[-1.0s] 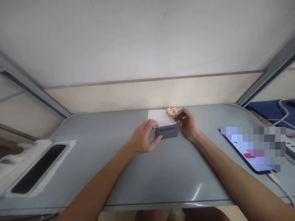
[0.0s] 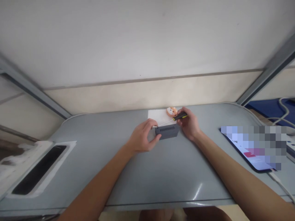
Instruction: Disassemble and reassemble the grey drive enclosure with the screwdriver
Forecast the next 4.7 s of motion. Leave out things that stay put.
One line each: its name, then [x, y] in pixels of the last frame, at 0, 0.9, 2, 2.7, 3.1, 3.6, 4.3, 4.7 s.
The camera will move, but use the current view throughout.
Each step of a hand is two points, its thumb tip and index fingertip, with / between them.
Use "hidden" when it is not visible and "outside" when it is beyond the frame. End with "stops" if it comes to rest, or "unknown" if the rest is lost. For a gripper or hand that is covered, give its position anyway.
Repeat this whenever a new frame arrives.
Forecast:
black and yellow screwdriver: [178, 117] [178, 118] [171, 117] [184, 115] [184, 116] [184, 115] [187, 115] [188, 114]
grey drive enclosure body: [167, 132] [167, 132] [160, 131] stops
left hand: [158, 135]/[159, 128] [159, 135]/[160, 130] [151, 133]/[156, 122] [161, 132]/[166, 126] [162, 132]/[166, 126] [162, 132]/[168, 127] [149, 123]/[152, 123] [150, 125]/[152, 126]
right hand: [182, 107]/[180, 114] [183, 107]/[180, 115] [178, 107]/[173, 116] [189, 104]/[187, 112] [189, 104]/[187, 113] [190, 104]/[188, 112] [192, 104]/[191, 112] [193, 104]/[192, 111]

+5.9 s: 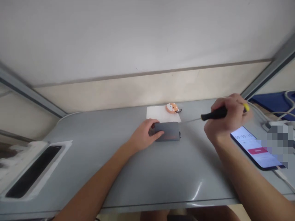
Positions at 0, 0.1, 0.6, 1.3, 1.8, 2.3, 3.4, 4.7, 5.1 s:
black and yellow screwdriver: [211, 115] [202, 127] [188, 130] [177, 135] [178, 129] [181, 120] [185, 115] [186, 115] [189, 115]
grey drive enclosure body: [166, 131] [166, 131] [165, 132] [165, 133] [166, 133] [166, 133] [164, 134] [165, 134] [163, 142]
grey enclosure cover plate: [167, 131] [167, 131] [166, 131] [165, 132] [166, 132] [167, 133] [164, 134] [166, 134] [164, 141]
left hand: [162, 132]/[159, 125] [161, 132]/[159, 126] [161, 130]/[158, 129] [161, 131]/[159, 129] [158, 129]/[160, 128] [162, 137]/[163, 132] [148, 118]/[149, 119] [160, 127]/[159, 123] [160, 129]/[167, 126]
right hand: [226, 103]/[216, 114] [207, 113]/[205, 126] [180, 127]/[194, 135] [170, 130]/[175, 141] [179, 117]/[179, 127] [186, 109]/[184, 117] [191, 106]/[187, 111] [193, 106]/[190, 111] [195, 106]/[192, 111]

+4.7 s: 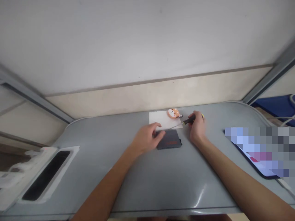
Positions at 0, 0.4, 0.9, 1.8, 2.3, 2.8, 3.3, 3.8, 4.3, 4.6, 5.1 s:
black and yellow screwdriver: [188, 121] [191, 121] [188, 124] [196, 121] [181, 119] [176, 119] [173, 121] [173, 121] [175, 122] [175, 123] [179, 122]
grey drive enclosure body: [168, 139] [166, 147] [162, 147] [168, 151] stops
grey enclosure cover plate: [168, 139] [166, 147] [162, 147] [168, 151] stops
tiny black screw: hidden [180, 135] [180, 135] [180, 135] [162, 128] [156, 125] [156, 126] stops
left hand: [163, 133]/[162, 129] [163, 135]/[169, 132] [165, 137]/[169, 135] [166, 141]/[173, 139] [161, 130]/[161, 124] [156, 126]/[156, 127] [156, 128]/[156, 127] [156, 127]/[156, 128] [148, 129]/[152, 130] [146, 130]/[153, 130] [152, 131]/[156, 128]
right hand: [195, 112]/[191, 117] [197, 112]/[194, 116] [190, 113]/[188, 121] [200, 110]/[198, 117] [188, 108]/[184, 116] [183, 109]/[177, 117] [178, 111]/[174, 119] [178, 112]/[175, 119] [180, 112]/[178, 119] [180, 113]/[177, 121] [186, 113]/[182, 121]

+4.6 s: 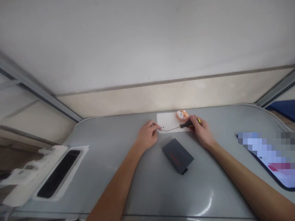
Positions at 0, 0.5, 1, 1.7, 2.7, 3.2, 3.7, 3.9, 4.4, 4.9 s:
black and yellow screwdriver: [184, 125] [189, 125] [194, 122] [206, 127] [221, 132] [222, 136] [201, 148] [199, 147] [213, 137] [209, 135]
grey drive enclosure body: [177, 156] [177, 156] [176, 153] [181, 149] [185, 144] [186, 145] [184, 145] [186, 146] [183, 144] [183, 146]
grey enclosure cover plate: [178, 155] [178, 155] [178, 153] [182, 148] [186, 143] [187, 144] [186, 144] [189, 146] [202, 142] [207, 142]
left hand: [153, 131]/[161, 131] [161, 133]/[164, 129] [171, 146]/[177, 141] [177, 158]/[180, 138] [182, 155]/[177, 145] [186, 162]/[185, 140] [186, 163]/[185, 129] [187, 163]/[186, 132] [182, 157]/[186, 133] [181, 155]/[185, 140]
right hand: [190, 115]/[186, 123] [196, 115]/[192, 123] [205, 113]/[197, 121] [219, 114]/[210, 124] [227, 117]/[222, 129] [237, 124]/[225, 134] [209, 138]/[199, 147] [204, 135]/[198, 146] [219, 125]/[215, 135] [219, 122]/[212, 132]

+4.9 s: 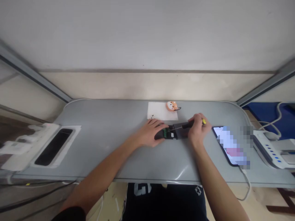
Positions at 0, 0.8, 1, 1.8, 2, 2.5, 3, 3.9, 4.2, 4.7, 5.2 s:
black and yellow screwdriver: [188, 125] [184, 126] [183, 127] [179, 120] [178, 121] [175, 117] [181, 116] [183, 116] [180, 116] [180, 118] [183, 119]
left hand: [164, 140]/[169, 128] [164, 138]/[166, 132] stops
right hand: [198, 116]/[190, 124] [191, 117]/[186, 126] [188, 118]/[185, 127] [185, 118]/[182, 112] [189, 117]/[182, 115] [184, 109]/[177, 109] [189, 107]/[183, 112] [192, 106]/[187, 111] [190, 106]/[183, 109] [192, 107]/[185, 115] [194, 108]/[186, 115]

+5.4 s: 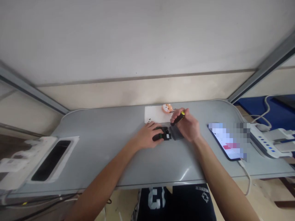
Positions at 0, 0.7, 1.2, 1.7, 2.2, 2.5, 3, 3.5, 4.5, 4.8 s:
black and yellow screwdriver: [177, 120] [176, 119] [175, 120] [175, 120] [177, 120] [175, 120] [175, 119] [171, 119] [168, 127] [173, 125]
right hand: [186, 107]/[179, 116] [187, 107]/[180, 113] [184, 109]/[180, 115] [184, 108]/[181, 114] [188, 108]/[182, 113] [185, 108]/[179, 116] [186, 108]/[183, 114] [176, 107]/[175, 112] [173, 121]/[174, 129] [179, 113]/[180, 121]

